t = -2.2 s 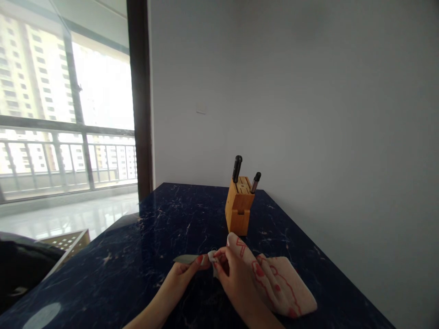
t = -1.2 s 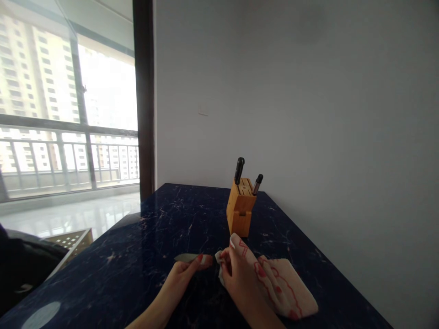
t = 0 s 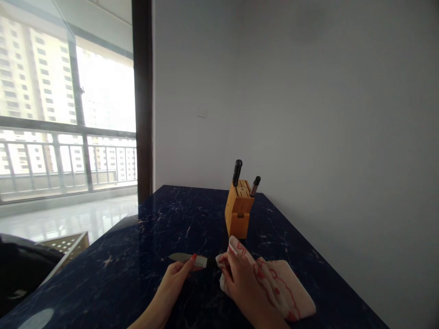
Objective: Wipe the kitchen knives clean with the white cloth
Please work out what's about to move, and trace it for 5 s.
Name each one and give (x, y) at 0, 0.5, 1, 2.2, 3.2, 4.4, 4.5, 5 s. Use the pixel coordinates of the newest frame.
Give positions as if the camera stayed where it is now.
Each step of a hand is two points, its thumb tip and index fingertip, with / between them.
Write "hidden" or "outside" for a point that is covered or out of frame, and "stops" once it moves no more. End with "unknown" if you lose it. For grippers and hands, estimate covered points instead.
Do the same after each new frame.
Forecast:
small black-handled knife: (205, 262) (204, 264) (204, 263) (205, 263) (210, 264) (211, 263) (211, 263) (186, 245)
left hand: (201, 255)/(206, 262) (200, 255)/(205, 262) (200, 254)/(204, 260) (200, 256)/(203, 260) (207, 262)/(214, 263) (207, 265)/(208, 273) (206, 265)/(207, 275) (177, 242)/(181, 244)
right hand: (232, 269)/(221, 262) (238, 269)/(228, 260) (240, 271)/(229, 257) (238, 268)/(228, 256) (225, 268)/(219, 264) (227, 266)/(219, 262) (225, 267)/(217, 262) (232, 258)/(231, 244)

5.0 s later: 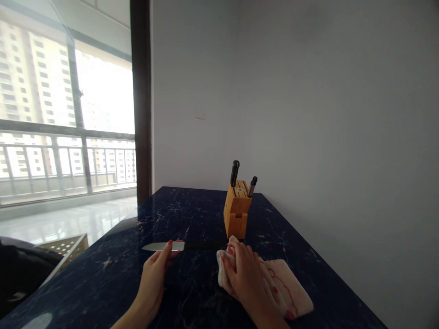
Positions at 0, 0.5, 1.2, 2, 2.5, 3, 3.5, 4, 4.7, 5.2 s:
small black-handled knife: (184, 246) (229, 217) (255, 179) (254, 179) (249, 184) stops
large knife with steel-trimmed handle: (252, 187) (252, 187) hidden hidden hidden hidden hidden (271, 153) (279, 192) (189, 257)
white cloth with red pattern: (269, 283) (255, 280) stops
left hand: (175, 242)/(179, 245) (194, 251)/(208, 256) (191, 253)/(200, 275) (195, 255)/(199, 281) (197, 256)/(199, 282) (196, 255)/(199, 283) (197, 255)/(199, 284) (199, 256)/(201, 285) (203, 258)/(211, 285) (198, 258)/(215, 260)
right hand: (229, 258)/(228, 244) (257, 216)/(253, 213) (270, 161)/(266, 162) (272, 160)/(268, 163) (258, 162)/(257, 161) (244, 168)/(249, 169) (250, 167)/(248, 183) (280, 124)/(279, 129) (325, 209)/(323, 208) (210, 273)/(207, 267)

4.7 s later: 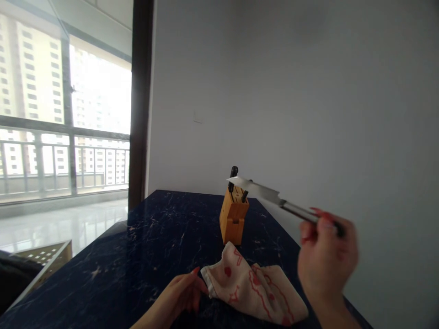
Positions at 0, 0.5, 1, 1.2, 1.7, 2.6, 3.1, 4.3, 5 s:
large knife with steel-trimmed handle: (278, 199) (186, 264) (180, 243) (192, 247) (200, 270) (204, 283) (205, 283) (205, 276) (206, 281)
white cloth with red pattern: (253, 287) (253, 287) (257, 284) (259, 285) (269, 287) (257, 290) stops
left hand: (200, 266)/(208, 293) (195, 265)/(212, 267) (186, 254)/(190, 259) (185, 255)/(191, 270) (194, 274)/(188, 298) (191, 300)/(192, 304) (194, 298)/(193, 304) stops
right hand: (321, 217)/(318, 216) (208, 281)/(205, 275) (218, 291)/(212, 274) (224, 291)/(216, 282) (237, 267)/(234, 257) (213, 285)/(207, 283) (217, 285)/(208, 283) (217, 288)/(209, 287) (216, 282)/(210, 275)

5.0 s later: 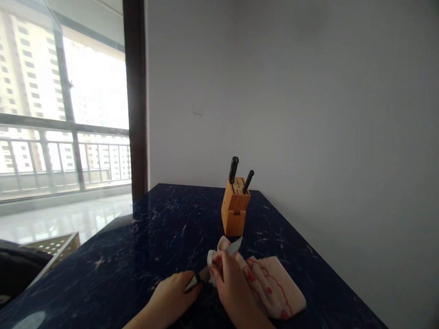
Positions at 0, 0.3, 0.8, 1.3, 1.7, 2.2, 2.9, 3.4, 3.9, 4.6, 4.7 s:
right hand: (217, 272)/(211, 266) (213, 275)/(207, 271) (214, 279)/(206, 275) (215, 281)/(208, 278) (215, 276)/(207, 272) (212, 278)/(205, 275) (216, 278)/(208, 274) (217, 277)/(210, 273) (213, 277)/(207, 272) (213, 282)/(209, 276) (216, 280)/(210, 274)

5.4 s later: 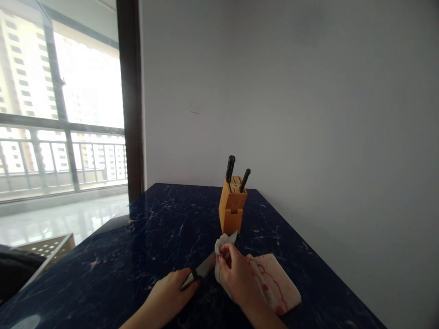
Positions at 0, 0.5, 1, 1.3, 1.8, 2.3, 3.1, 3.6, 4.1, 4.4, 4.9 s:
right hand: (223, 257)/(218, 256) (220, 259)/(215, 256) (227, 254)/(223, 251) (227, 256)/(222, 254) (227, 259)/(220, 257) (224, 258)/(219, 258) (230, 250)/(227, 248) (238, 241)/(237, 241) (238, 243)/(236, 244) (235, 246)/(232, 247) (230, 253)/(226, 253)

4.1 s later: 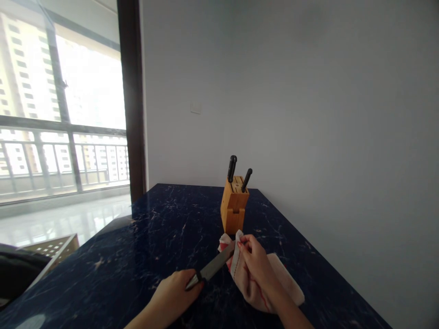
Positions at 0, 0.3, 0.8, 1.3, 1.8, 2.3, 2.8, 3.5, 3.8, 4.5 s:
right hand: (241, 243)/(238, 244) (237, 246)/(235, 247) (233, 253)/(228, 253) (221, 267)/(216, 267) (223, 265)/(217, 263) (241, 243)/(238, 244) (247, 239)/(244, 239) (249, 239)/(245, 239) (245, 242)/(242, 241) (230, 257)/(226, 259)

